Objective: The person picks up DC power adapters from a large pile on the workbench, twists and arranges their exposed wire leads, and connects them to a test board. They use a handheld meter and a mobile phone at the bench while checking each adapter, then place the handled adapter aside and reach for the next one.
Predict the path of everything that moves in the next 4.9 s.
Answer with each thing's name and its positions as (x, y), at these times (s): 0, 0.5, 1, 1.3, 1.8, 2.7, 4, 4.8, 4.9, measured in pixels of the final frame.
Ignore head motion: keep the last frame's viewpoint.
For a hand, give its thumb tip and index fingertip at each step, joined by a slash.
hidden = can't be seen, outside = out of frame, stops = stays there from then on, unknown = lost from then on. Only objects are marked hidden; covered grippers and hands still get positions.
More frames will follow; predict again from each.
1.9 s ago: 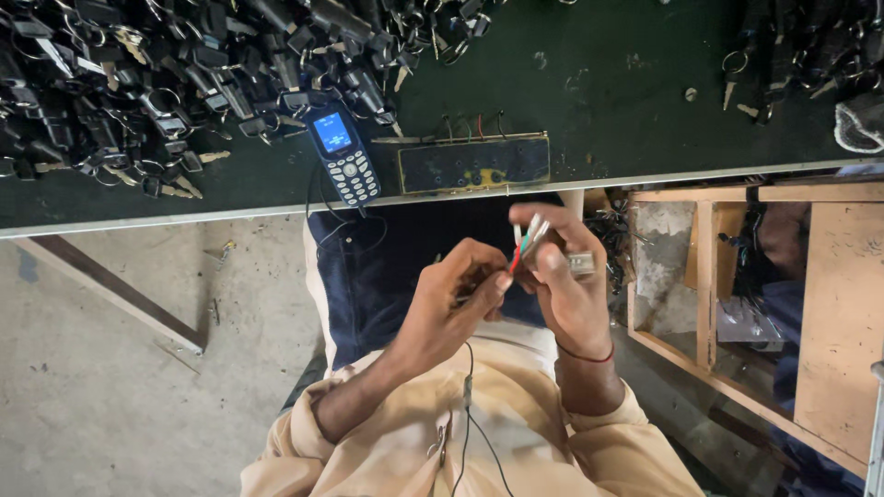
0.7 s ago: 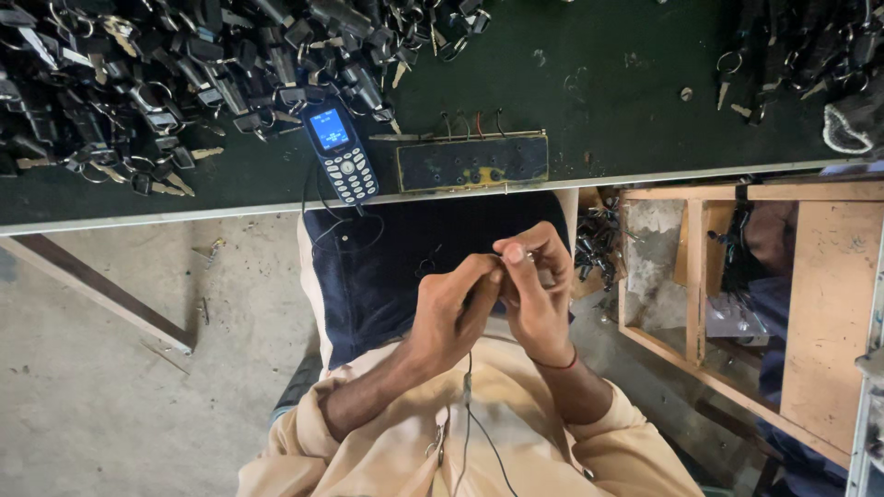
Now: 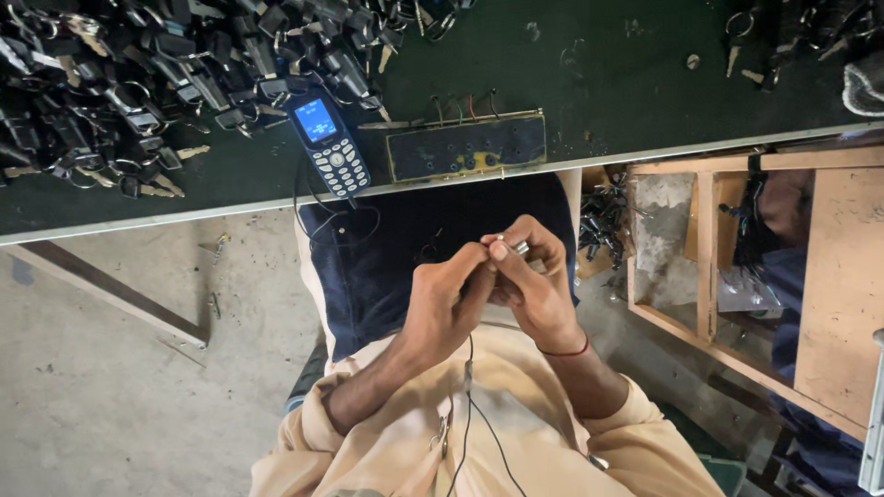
black key switch with wire leads: (490, 269) (491, 269) (486, 264) (490, 271) (486, 270) (476, 260) (484, 256) (469, 253) (468, 255)
left hand: (495, 264)/(496, 263) (490, 262)/(484, 259) (486, 259)/(481, 256) (493, 269)/(485, 264) (487, 265)/(479, 267) (483, 264)/(485, 238) (483, 207)/(486, 212) (478, 197)/(475, 203) (477, 200)/(476, 203)
right hand: (499, 247)/(499, 249) (515, 241)/(511, 242) (517, 246)/(508, 244) (517, 246)/(512, 249) (510, 240)/(506, 248) (494, 245)/(503, 238) (532, 209)/(510, 207) (514, 207)/(501, 222) (511, 207)/(499, 223)

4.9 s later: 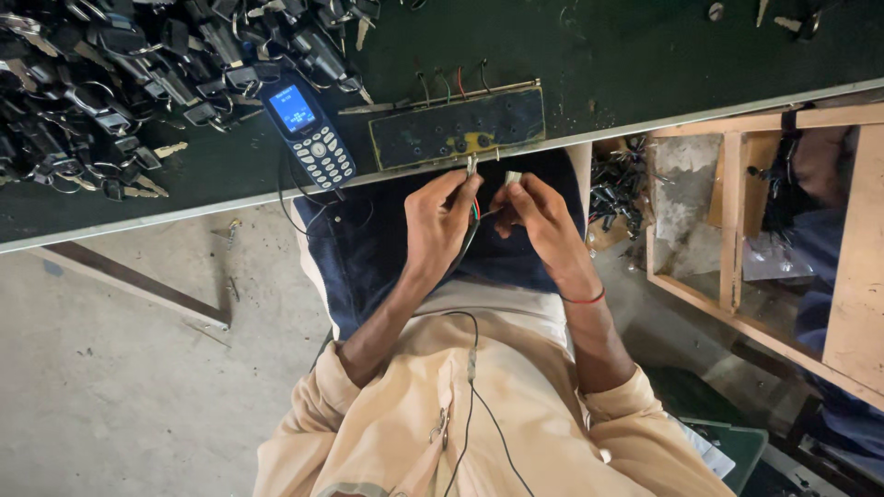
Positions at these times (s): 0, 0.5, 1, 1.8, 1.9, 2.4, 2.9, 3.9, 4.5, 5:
black key switch with wire leads: (470, 237) (468, 241) (465, 236) (478, 258) (479, 258) (482, 257) (470, 252) (463, 252) (506, 264) (494, 258)
left hand: (476, 180)/(476, 182) (472, 181)/(473, 177) (472, 172)/(472, 175) (456, 180)/(461, 197) (458, 175)/(461, 195) (462, 177)/(459, 200) (453, 177)/(451, 183) (446, 165)/(454, 184) (500, 277)/(510, 247) (531, 275)/(520, 263)
right hand: (514, 185)/(502, 202) (515, 186)/(501, 204) (509, 188)/(504, 208) (489, 150)/(478, 177) (484, 152)/(474, 174) (472, 163)/(474, 177) (473, 163)/(472, 174) (447, 230)/(431, 208) (539, 262)/(538, 264) (540, 263)/(536, 266)

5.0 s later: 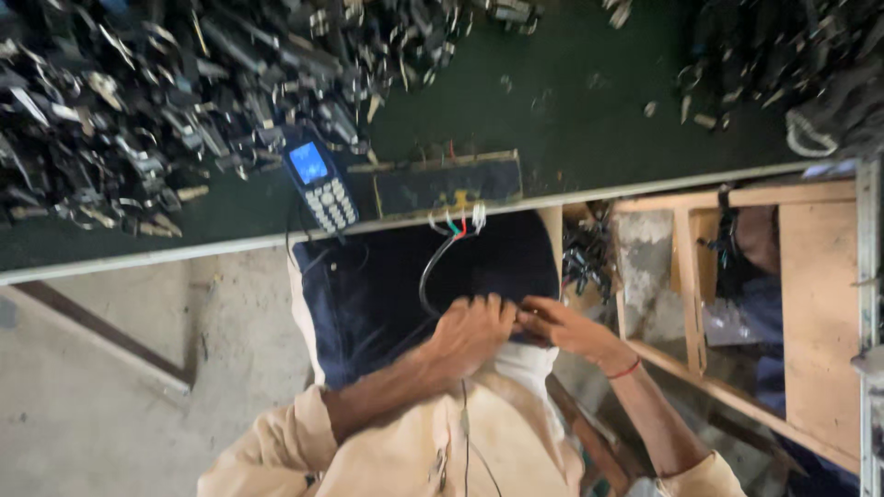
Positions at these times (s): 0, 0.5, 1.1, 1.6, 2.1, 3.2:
black key switch with wire leads: (477, 312) (500, 306) (497, 304) (498, 295) (502, 278) (492, 173)
left hand: (511, 328)/(501, 316) (530, 316)/(510, 301) (509, 319)/(511, 285) (513, 313)/(503, 291) (512, 300)/(501, 280) (490, 142)/(499, 72)
right hand: (519, 318)/(515, 322) (574, 313)/(564, 299) (555, 280)/(547, 253) (568, 272)/(567, 251) (524, 276)/(524, 250) (753, 206)/(726, 214)

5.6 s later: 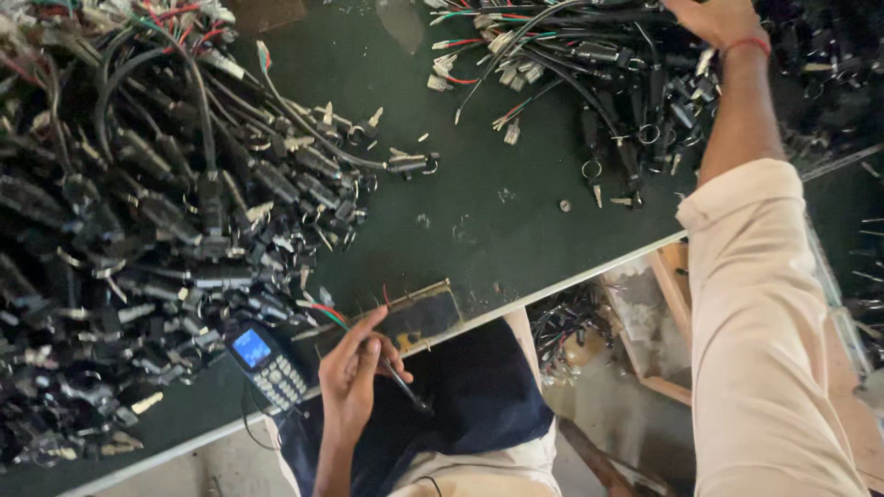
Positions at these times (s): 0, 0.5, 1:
bunch of black wired key switches: (649, 62) (624, 121) (608, 126)
left hand: (375, 342)/(383, 312) (379, 342)/(390, 316) (382, 339)/(399, 322)
right hand: (656, 11)/(694, 1) (618, 76)/(670, 39) unknown

